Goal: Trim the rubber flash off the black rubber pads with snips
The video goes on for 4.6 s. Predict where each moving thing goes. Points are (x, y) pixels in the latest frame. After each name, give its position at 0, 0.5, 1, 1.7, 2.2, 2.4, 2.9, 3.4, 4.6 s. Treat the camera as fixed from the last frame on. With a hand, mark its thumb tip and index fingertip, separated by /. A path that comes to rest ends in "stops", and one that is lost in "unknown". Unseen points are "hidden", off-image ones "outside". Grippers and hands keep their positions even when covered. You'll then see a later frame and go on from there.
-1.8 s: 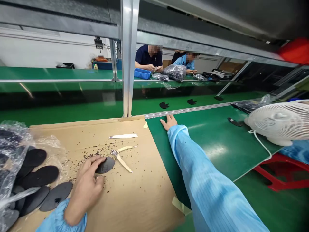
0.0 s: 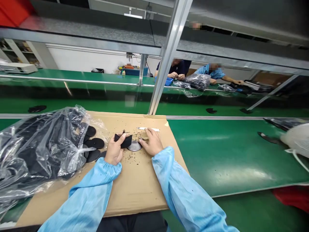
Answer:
notched black rubber piece: (124, 140) (126, 138) (125, 139) (125, 139) (125, 134) (125, 133) (126, 136) (123, 140) (128, 144)
snips with cream handles: (141, 140) (144, 135) (137, 141) (137, 141) (141, 139) (141, 139) (140, 139) (142, 139) (136, 144)
left hand: (126, 134)/(123, 133) (129, 135)/(126, 133) (129, 135)/(126, 133) (129, 136)/(125, 133) (128, 134)/(123, 131) (127, 133)/(121, 130) (125, 131)/(122, 131) (124, 134)/(124, 134) (131, 136)/(129, 137)
right hand: (140, 139)/(142, 132) (145, 138)/(142, 130) (139, 144)/(136, 137) (139, 144)/(136, 138) (141, 141)/(139, 136) (141, 141)/(138, 136) (140, 142)/(138, 135) (141, 142)/(137, 133) (135, 150)/(131, 146)

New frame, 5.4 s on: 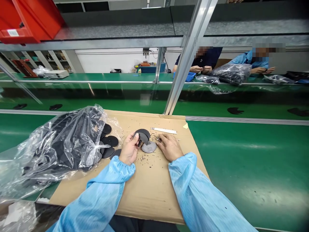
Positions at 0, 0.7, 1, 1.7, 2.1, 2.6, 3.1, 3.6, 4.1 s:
notched black rubber piece: (142, 135) (139, 135) (145, 141) (147, 145) (145, 141) (148, 144) (147, 145) (146, 141) (139, 133)
black oval rubber pad: (149, 147) (152, 145) (153, 141) (155, 148) (149, 142) (149, 144) (148, 146) (153, 142) (144, 135)
snips with cream handles: (159, 140) (168, 139) stops
left hand: (139, 134)/(137, 132) (143, 135)/(140, 133) (150, 141)/(150, 135) (153, 148)/(153, 143) (148, 140)/(146, 136) (150, 142)/(151, 145) (150, 143)/(149, 145) (150, 142)/(149, 136) (146, 131)/(143, 126)
right hand: (157, 141)/(158, 136) (155, 142)/(153, 142) (156, 140)/(156, 139) (153, 146)/(155, 151) (154, 146)/(150, 143) (153, 147)/(149, 144) (154, 146)/(150, 146) (156, 141)/(153, 141) (157, 139)/(155, 137)

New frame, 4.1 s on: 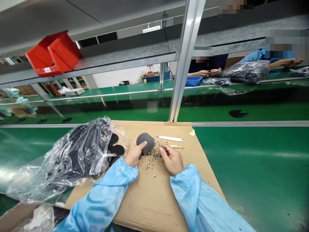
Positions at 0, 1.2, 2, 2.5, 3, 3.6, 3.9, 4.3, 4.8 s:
notched black rubber piece: (144, 142) (126, 120) stops
black oval rubber pad: (148, 144) (126, 120) stops
black oval rubber pad: (115, 160) (115, 160) hidden hidden (127, 166) (156, 145) (161, 148) (165, 152) (156, 153)
left hand: (148, 141)/(146, 136) (131, 160)/(131, 157) (133, 155)/(132, 154) (134, 155)/(132, 158) (141, 135)/(144, 142) (160, 145)/(159, 144) (162, 149)/(161, 146) (162, 154)/(164, 149) (161, 148)/(161, 145)
right hand: (160, 148)/(158, 146) (155, 153)/(156, 152) unknown

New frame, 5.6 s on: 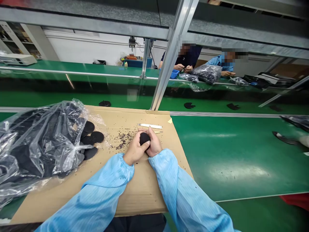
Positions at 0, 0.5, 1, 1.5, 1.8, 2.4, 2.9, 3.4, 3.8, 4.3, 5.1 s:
right hand: (149, 126)/(140, 130) (144, 130)/(140, 131) (141, 135)/(139, 131) stops

